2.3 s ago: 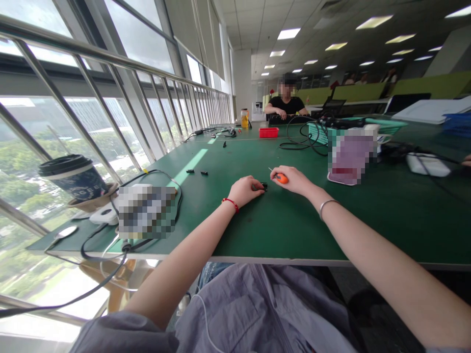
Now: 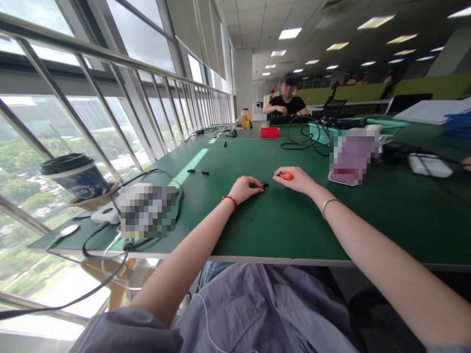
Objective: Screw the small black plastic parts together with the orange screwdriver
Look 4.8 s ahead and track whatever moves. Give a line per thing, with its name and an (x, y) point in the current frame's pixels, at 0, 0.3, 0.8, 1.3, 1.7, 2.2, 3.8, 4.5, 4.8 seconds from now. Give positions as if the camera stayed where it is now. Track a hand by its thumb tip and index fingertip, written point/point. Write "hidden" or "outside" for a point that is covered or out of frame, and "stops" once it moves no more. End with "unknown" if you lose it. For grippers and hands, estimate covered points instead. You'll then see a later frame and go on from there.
orange and black screwdriver: (286, 176) (286, 176) (284, 177) (285, 177) (284, 177) (284, 178) (283, 179) (283, 179) (286, 165)
small black plastic part: (264, 185) (257, 182) (239, 177) (196, 183) (195, 181) (196, 182) (199, 183) (266, 188) (266, 188)
left hand: (262, 190)/(263, 190) (256, 188)/(256, 187) (240, 180)/(240, 180) (198, 182)/(194, 181) (195, 182)/(191, 182) (195, 182)/(194, 182) (199, 182)/(197, 183) (262, 191)/(265, 189) (263, 191)/(266, 189)
right hand: (275, 179)/(275, 180) (274, 180)/(275, 180) (274, 182)/(274, 182) (274, 182)/(274, 182) (273, 183)/(274, 183) (274, 183)/(274, 183) (273, 184)/(273, 184) (280, 185)/(272, 182) (279, 171)/(279, 167)

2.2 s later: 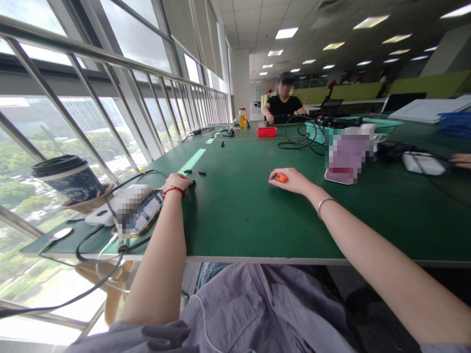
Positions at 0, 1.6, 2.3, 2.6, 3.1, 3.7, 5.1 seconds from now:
orange and black screwdriver: (280, 177) (279, 179) (279, 178) (282, 165) (282, 163) (280, 163) (277, 163)
small black plastic part: (193, 182) (196, 183) (262, 188) stops
left hand: (192, 183)/(190, 183) (196, 183)/(193, 183) (259, 191)/(262, 189) (260, 191)/(263, 189) (262, 191)/(263, 189) stops
right hand: (270, 183)/(270, 182) (269, 184)/(270, 183) (277, 184)/(269, 182) (275, 171)/(275, 166) (274, 168)/(277, 172) (273, 170)/(276, 172) (268, 166)/(271, 159)

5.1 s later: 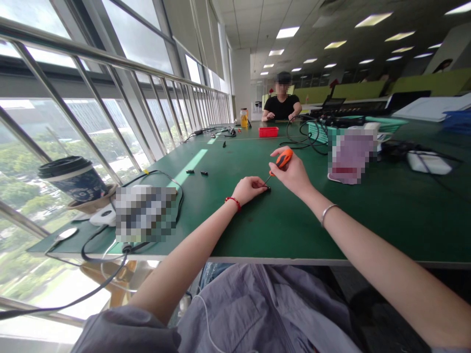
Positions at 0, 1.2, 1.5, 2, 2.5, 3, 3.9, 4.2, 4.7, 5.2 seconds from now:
orange and black screwdriver: (280, 163) (280, 163) (282, 167) (281, 166) (284, 159) (284, 158) (273, 176) (272, 182) stops
right hand: (270, 166)/(274, 159) (271, 166)/(276, 150) (269, 164)/(273, 160) (268, 162)/(272, 160) (276, 162)/(283, 158) (276, 162)/(285, 159) (270, 182)/(268, 179) (269, 189)/(268, 187) stops

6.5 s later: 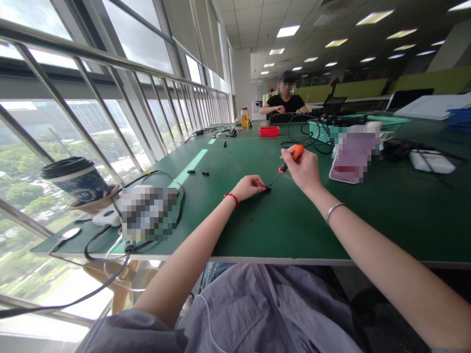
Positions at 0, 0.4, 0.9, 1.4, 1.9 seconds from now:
right hand: (281, 150)/(285, 162) (280, 152)/(284, 163) (283, 156)/(286, 148) (280, 161)/(285, 147) (278, 163)/(281, 148)

